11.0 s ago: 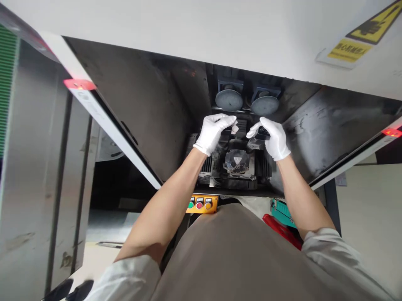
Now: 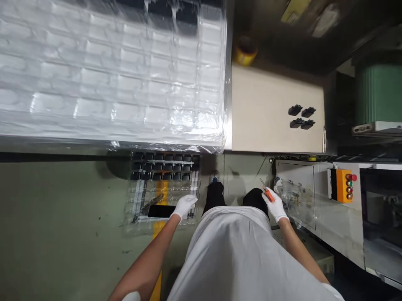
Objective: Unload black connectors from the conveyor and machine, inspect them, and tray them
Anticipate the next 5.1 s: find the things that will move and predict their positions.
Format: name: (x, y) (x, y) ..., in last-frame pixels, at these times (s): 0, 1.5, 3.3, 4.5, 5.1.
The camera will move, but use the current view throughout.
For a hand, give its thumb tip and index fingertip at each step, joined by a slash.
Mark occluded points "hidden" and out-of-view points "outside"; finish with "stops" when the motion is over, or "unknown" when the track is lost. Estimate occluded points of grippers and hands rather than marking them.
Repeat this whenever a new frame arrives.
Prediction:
black connector: (296, 123) (296, 123) (296, 123) (296, 123) (309, 139)
black connector: (307, 125) (307, 125) (307, 125) (308, 127) (317, 141)
orange-handled cutters: (268, 193) (306, 198) (320, 164) hidden hidden
left hand: (196, 194)/(195, 197) (202, 180)/(201, 181) unknown
right hand: (263, 194)/(264, 189) (295, 194)/(299, 190) (313, 162)/(318, 160) (312, 132)/(311, 122) (324, 135)/(324, 125)

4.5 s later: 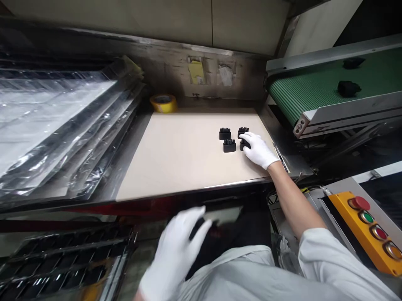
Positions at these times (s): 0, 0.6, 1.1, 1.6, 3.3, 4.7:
black connector: (225, 134) (225, 134) (237, 143) stops
black connector: (243, 131) (243, 131) (253, 144) stops
black connector: (229, 145) (246, 156) (243, 159) stops
black connector: (244, 145) (262, 158) stops
black connector: (349, 88) (349, 88) (349, 88) (344, 96) (285, 187) (251, 178)
black connector: (354, 63) (354, 63) (354, 63) (354, 63) (324, 203) (263, 182)
left hand: (200, 242)/(201, 232) (241, 149)/(241, 135) (244, 143)/(241, 142) (237, 123)/(232, 129) (293, 202)/(281, 185) (258, 184)/(257, 164)
right hand: (248, 148)/(240, 137) (262, 146)/(253, 135) (258, 145)/(251, 142) (340, 93)/(338, 92) (307, 212)/(309, 196) (259, 182)/(259, 164)

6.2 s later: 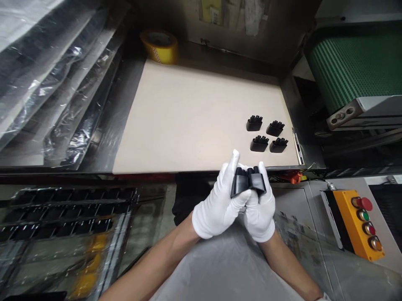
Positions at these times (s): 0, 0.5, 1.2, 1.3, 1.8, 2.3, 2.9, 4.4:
black connector: (241, 182) (233, 178) (233, 179) (234, 178) (233, 178) (226, 170) (217, 201) (214, 168)
black connector: (257, 181) (262, 179) (262, 181) (263, 180) (258, 178) (254, 181) (247, 199) (265, 224)
left hand: (247, 195)/(236, 153) (243, 185)/(236, 151) (249, 186)/(228, 146) (250, 186)/(227, 145) (245, 181)/(226, 144) (224, 165)/(229, 159) (232, 207)/(233, 190) (231, 176)/(228, 161)
right hand: (245, 191)/(263, 165) (251, 184)/(267, 161) (251, 181)/(274, 155) (251, 180)/(274, 155) (249, 177)/(272, 152) (253, 173)/(251, 166) (246, 204)/(237, 194) (249, 229)/(251, 214)

